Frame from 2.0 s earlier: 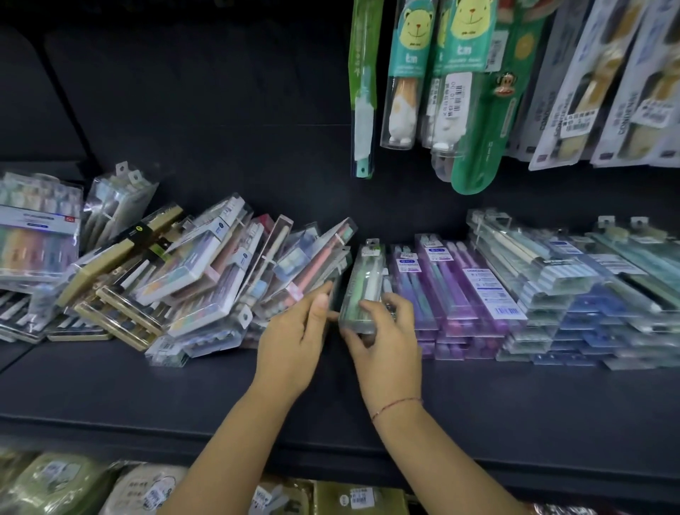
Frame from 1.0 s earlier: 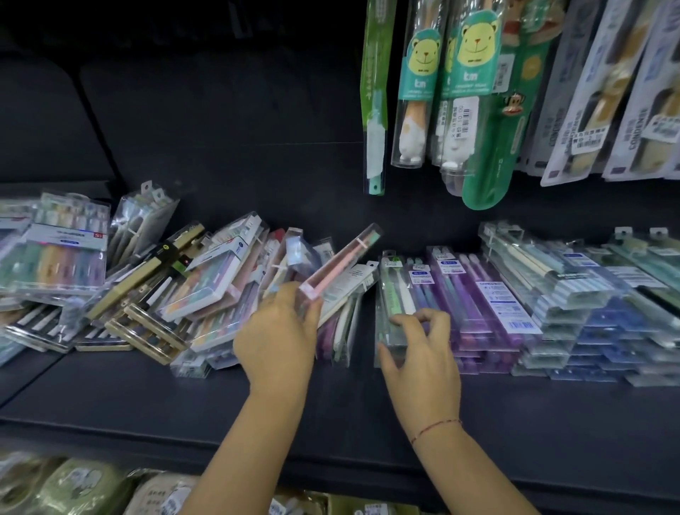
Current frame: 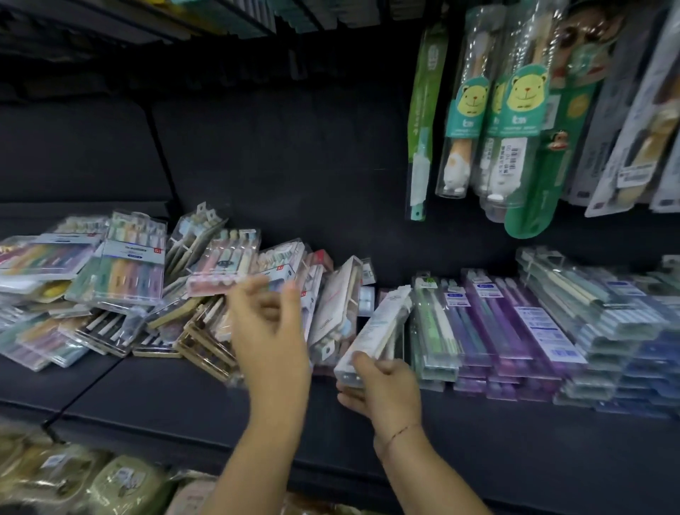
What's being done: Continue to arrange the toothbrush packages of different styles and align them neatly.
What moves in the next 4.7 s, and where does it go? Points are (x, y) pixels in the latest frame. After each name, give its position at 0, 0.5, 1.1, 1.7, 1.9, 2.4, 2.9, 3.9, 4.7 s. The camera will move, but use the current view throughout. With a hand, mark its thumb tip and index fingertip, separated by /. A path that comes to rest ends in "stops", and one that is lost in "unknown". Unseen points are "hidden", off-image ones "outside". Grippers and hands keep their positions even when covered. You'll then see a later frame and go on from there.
pale blue and cream toothbrush two-pack: (375, 332) (431, 331) (528, 329) (591, 312) (564, 315) (639, 286) (620, 280) (600, 277) (600, 277)
green and white toothbrush two-pack: (386, 338) (386, 338) (386, 338) (386, 338) (386, 338) (386, 338) (386, 338) (397, 331) (462, 322)
left hand: (288, 278)/(274, 276) (428, 339)/(432, 354) (472, 329)/(466, 320) (550, 350)/(502, 313) (563, 382)/(497, 317) (553, 379)/(540, 339) (657, 345)/(582, 274) (416, 373)/(393, 334) (480, 387)/(467, 365)
right hand: (351, 354)/(353, 365) (427, 405)/(462, 381) (555, 367)/(551, 397) (627, 352)/(617, 371) (601, 358)/(583, 374) outside (665, 282)/(648, 294) (439, 373)/(430, 332) (464, 343)/(462, 323)

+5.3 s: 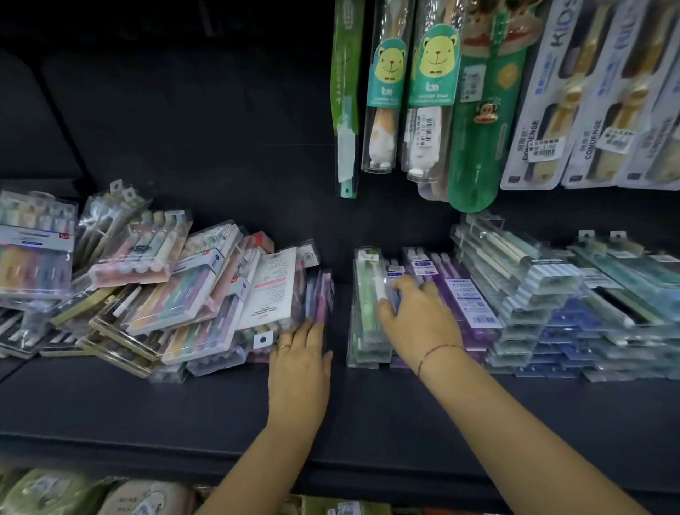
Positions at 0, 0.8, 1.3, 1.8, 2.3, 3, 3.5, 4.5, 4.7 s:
purple toothbrush two-pack: (323, 297) (320, 323) (388, 281) (436, 304) (442, 300) (410, 297) (403, 291) stops
blue toothbrush two-pack: (309, 297) (309, 297) (309, 297) (309, 297) (309, 297) (309, 297) (309, 297) (309, 297) (307, 320)
left hand: (326, 365)/(317, 329) (290, 329)/(292, 329) (365, 352)/(361, 352) (378, 329)/(358, 298) (382, 320)/(364, 285) (377, 320)/(361, 286) (376, 320)/(358, 289) (324, 319)/(307, 305) (286, 328)/(270, 309)
right hand: (387, 295)/(393, 288) (391, 398)/(393, 375) (382, 352)/(386, 322) (473, 340)/(467, 323) (462, 336)/(463, 319) (426, 331)/(425, 351) (434, 357)/(433, 358) (356, 402)/(345, 398) (283, 360)/(301, 324)

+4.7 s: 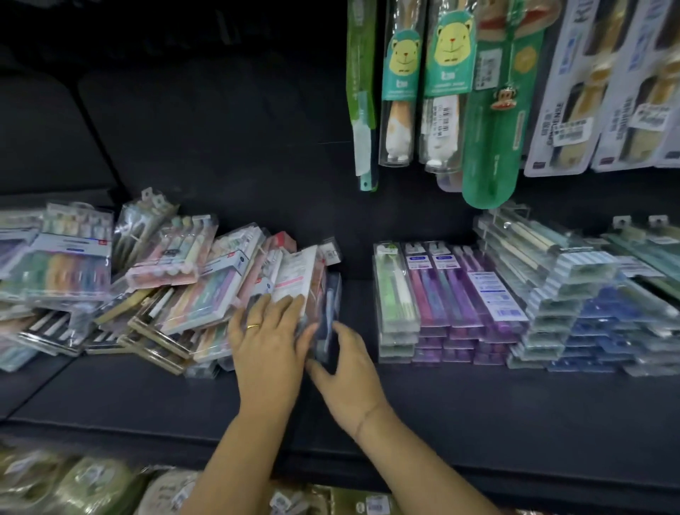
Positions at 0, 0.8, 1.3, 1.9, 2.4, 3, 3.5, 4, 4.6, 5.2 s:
blue toothbrush two-pack: (329, 315) (375, 406) (435, 434) (582, 341) outside (618, 273) (606, 261) stops
pink toothbrush four-pack: (296, 279) (296, 279) (296, 279) (296, 279) (296, 279) (296, 279) (297, 283) (268, 270) (244, 261) (269, 278)
small pink toothbrush box: hidden hidden hidden hidden hidden hidden (321, 293) (321, 293) (353, 278) (337, 309)
multicolor toothbrush pack with white back: (217, 278) (217, 278) (217, 278) (217, 278) (217, 278) (217, 278) (217, 278) (217, 278) (199, 279) (196, 298)
left hand: (309, 324)/(293, 306) (308, 327)/(303, 293) (415, 430)/(424, 410) (555, 355)/(524, 325) (624, 270)/(585, 223) (595, 275)/(564, 220) (303, 331)/(283, 305) (243, 282)/(240, 316) (237, 292)/(202, 267) (271, 301)/(263, 291)
right hand: (308, 355)/(324, 320) (437, 434)/(416, 415) (508, 359)/(497, 348) (561, 432)/(574, 414) outside/(670, 294) (623, 297)/(632, 287) (328, 333)/(321, 332) (325, 309)/(313, 310) (310, 294)/(336, 269) (343, 317)/(357, 285)

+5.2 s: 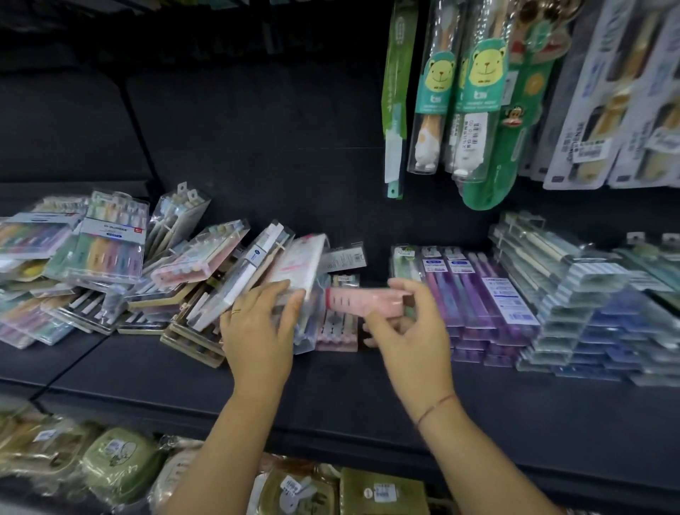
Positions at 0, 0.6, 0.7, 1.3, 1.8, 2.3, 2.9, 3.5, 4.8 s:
small pink toothbrush box: (364, 302) (339, 252) (317, 232) (265, 253) (268, 259) (269, 257) (570, 329) outside outside
small pink toothbrush box: hidden hidden hidden hidden hidden (307, 209) outside outside outside
left hand: (300, 292)/(290, 283) (363, 289)/(351, 260) (339, 258)/(335, 254) (278, 249)/(282, 247) (279, 255)/(281, 245) (278, 254)/(284, 250) (587, 319)/(595, 328) outside outside
right hand: (366, 310)/(382, 281) (342, 219)/(344, 211) (331, 195)/(328, 199) (288, 211)/(296, 238) (295, 241)/(296, 246) (321, 224)/(331, 203) outside outside outside

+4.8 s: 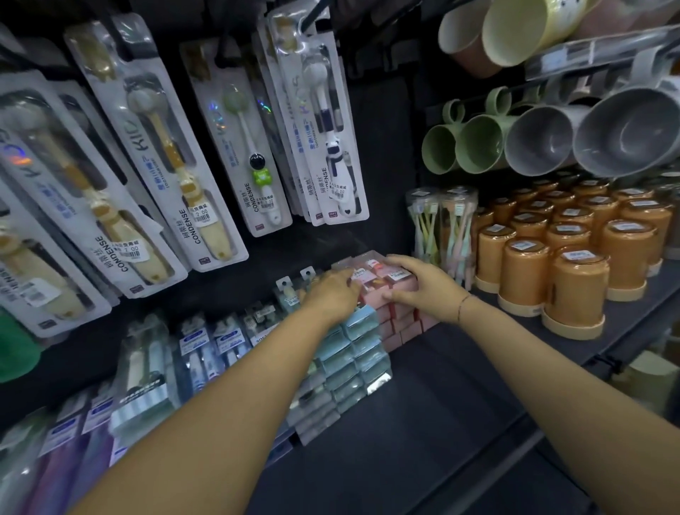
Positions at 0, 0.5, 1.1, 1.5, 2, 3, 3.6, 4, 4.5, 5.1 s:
pale blue and cream toothbrush two-pack: (146, 372) (127, 385) (16, 498) outside outside outside outside (164, 421) (195, 353) (214, 339)
left hand: (357, 277)/(352, 265) (215, 369)/(228, 342) outside outside outside outside outside outside outside outside
right hand: (382, 295)/(382, 259) (251, 374)/(265, 360) outside outside outside outside outside outside/(72, 501) (141, 372)/(177, 396) outside

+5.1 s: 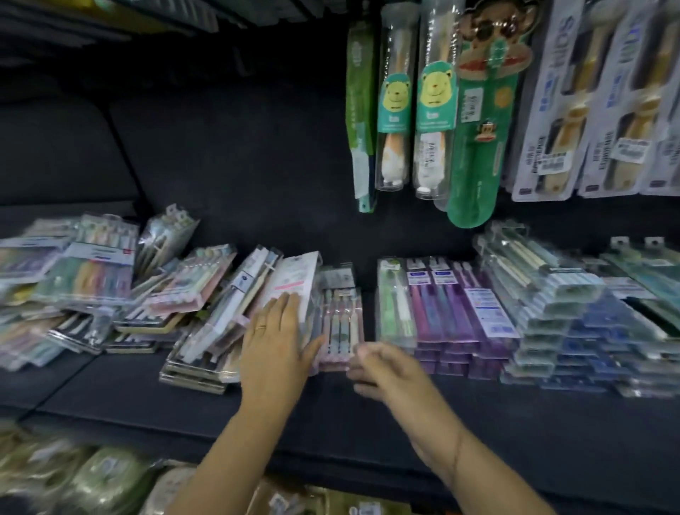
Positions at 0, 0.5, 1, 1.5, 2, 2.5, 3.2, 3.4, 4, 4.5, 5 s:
pink toothbrush four-pack: (289, 290) (224, 264) (193, 251) (204, 252) (242, 265) (302, 285) (295, 280) (281, 270) (211, 330) (346, 376) (338, 343)
green and white toothbrush two-pack: (337, 277) (337, 277) (337, 277) (331, 286) (333, 254) (412, 310) (394, 289) stops
multicolor toothbrush pack with white back: (228, 303) (157, 293) (125, 290) stops
left hand: (317, 343)/(292, 304) (193, 276)/(177, 289) (174, 274)/(164, 290) (193, 272)/(178, 283) (232, 279)/(217, 283) (317, 315)/(290, 308) (288, 307)/(274, 296) (249, 290)/(258, 312) (153, 286)/(167, 303) (263, 296)/(278, 302) (289, 341)/(257, 318)
right hand: (355, 354)/(344, 355) (286, 355)/(308, 320) (324, 261)/(336, 245) (330, 289)/(343, 280) (354, 268)/(363, 253) (439, 364)/(455, 346) (370, 328)/(411, 313) (365, 328)/(409, 306) (307, 367)/(341, 311) (368, 412)/(362, 422) (348, 369)/(331, 387)

